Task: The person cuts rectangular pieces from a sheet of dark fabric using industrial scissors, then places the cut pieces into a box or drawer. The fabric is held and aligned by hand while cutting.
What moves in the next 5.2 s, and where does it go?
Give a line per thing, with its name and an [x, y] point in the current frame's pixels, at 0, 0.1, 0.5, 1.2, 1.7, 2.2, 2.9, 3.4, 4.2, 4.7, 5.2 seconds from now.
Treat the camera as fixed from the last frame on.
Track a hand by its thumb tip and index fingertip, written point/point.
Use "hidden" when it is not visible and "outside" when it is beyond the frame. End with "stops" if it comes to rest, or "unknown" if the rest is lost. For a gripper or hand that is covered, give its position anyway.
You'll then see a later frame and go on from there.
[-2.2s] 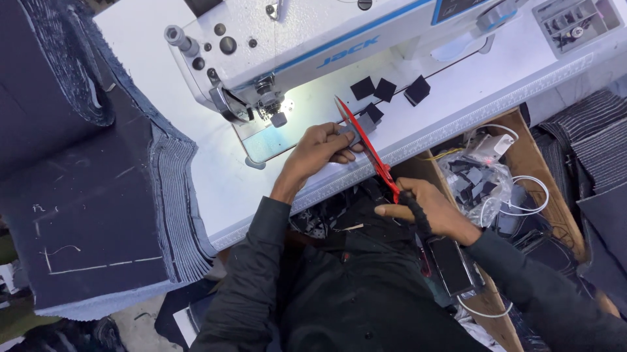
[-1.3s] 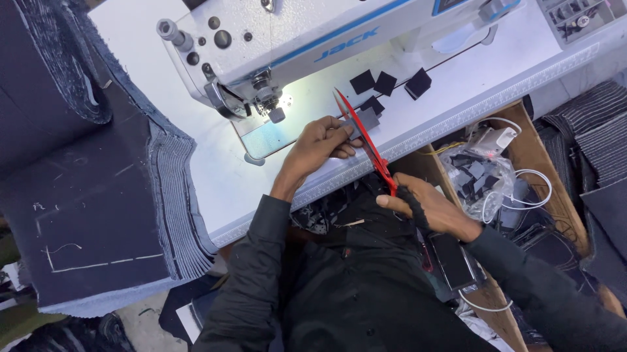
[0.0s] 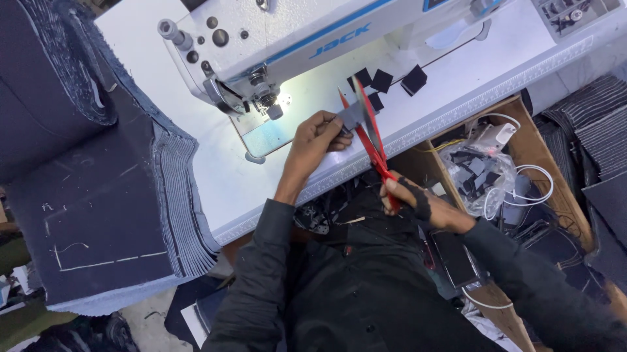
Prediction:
red scissors with black handles: [379, 161] [379, 159] [376, 162] [374, 161] [371, 158] [377, 159] [555, 49] [550, 15] [550, 15] hidden hidden
grey-blue fabric strip: [350, 117] [348, 118] [346, 125] [347, 122] [348, 126] [336, 136] hidden hidden hidden hidden hidden
bunch of small dark fabric squares: [382, 85] [382, 85] [382, 85] [382, 85] [382, 85] [382, 85] [382, 85] [363, 105] [456, 139] [491, 152] [471, 154]
left hand: [338, 121]/[344, 125] [335, 122]/[341, 125] [335, 122]/[345, 126] [341, 125]/[347, 130] [342, 126]/[344, 128] [335, 136]/[339, 139] [283, 235]/[285, 227] [293, 241]/[291, 232] [306, 248]/[303, 241] [350, 226]/[336, 204] [357, 193]/[353, 184]
right hand: [389, 183]/[387, 196] [391, 181]/[386, 196] [371, 193]/[392, 196] [375, 188]/[387, 202] [375, 183]/[386, 196] [375, 194]/[402, 195] [524, 74]/[523, 100] [345, 129]/[371, 74] [370, 143]/[388, 146] [484, 144]/[492, 140] [384, 189]/[394, 166]

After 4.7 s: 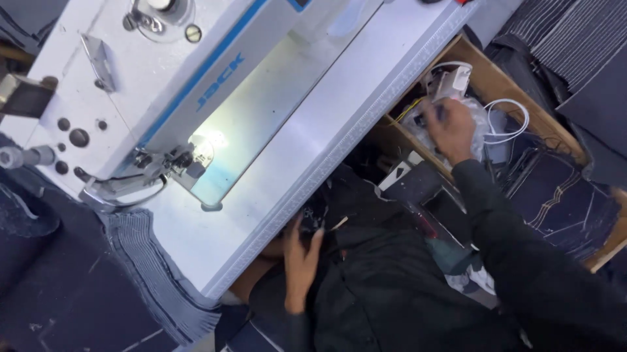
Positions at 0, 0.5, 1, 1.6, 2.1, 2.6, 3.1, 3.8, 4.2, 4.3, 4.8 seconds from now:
bunch of small dark fabric squares: [439, 113] [423, 120] [423, 120] hidden hidden hidden hidden hidden hidden hidden hidden
small white chalk piece: [22, 177] [22, 177] [22, 177] [22, 177] [22, 177] [102, 212] [179, 245] hidden hidden hidden hidden
left hand: [321, 230]/[302, 211] [323, 192]/[318, 184] [306, 218]/[299, 207] [286, 236]/[276, 230] [247, 273]/[243, 264] [50, 179]/[27, 169] [181, 237]/[183, 238] [91, 218]/[76, 209] [106, 222]/[78, 217] [139, 223]/[92, 219] [244, 294]/[222, 288]
right hand: [425, 110]/[433, 104] [344, 183]/[348, 157] [305, 211]/[299, 195] [298, 234]/[291, 223] [304, 238]/[301, 230] [302, 231]/[300, 226] [299, 232]/[296, 226] [302, 231]/[300, 226] [299, 233]/[296, 228] [299, 233]/[297, 228] [303, 229]/[302, 222]

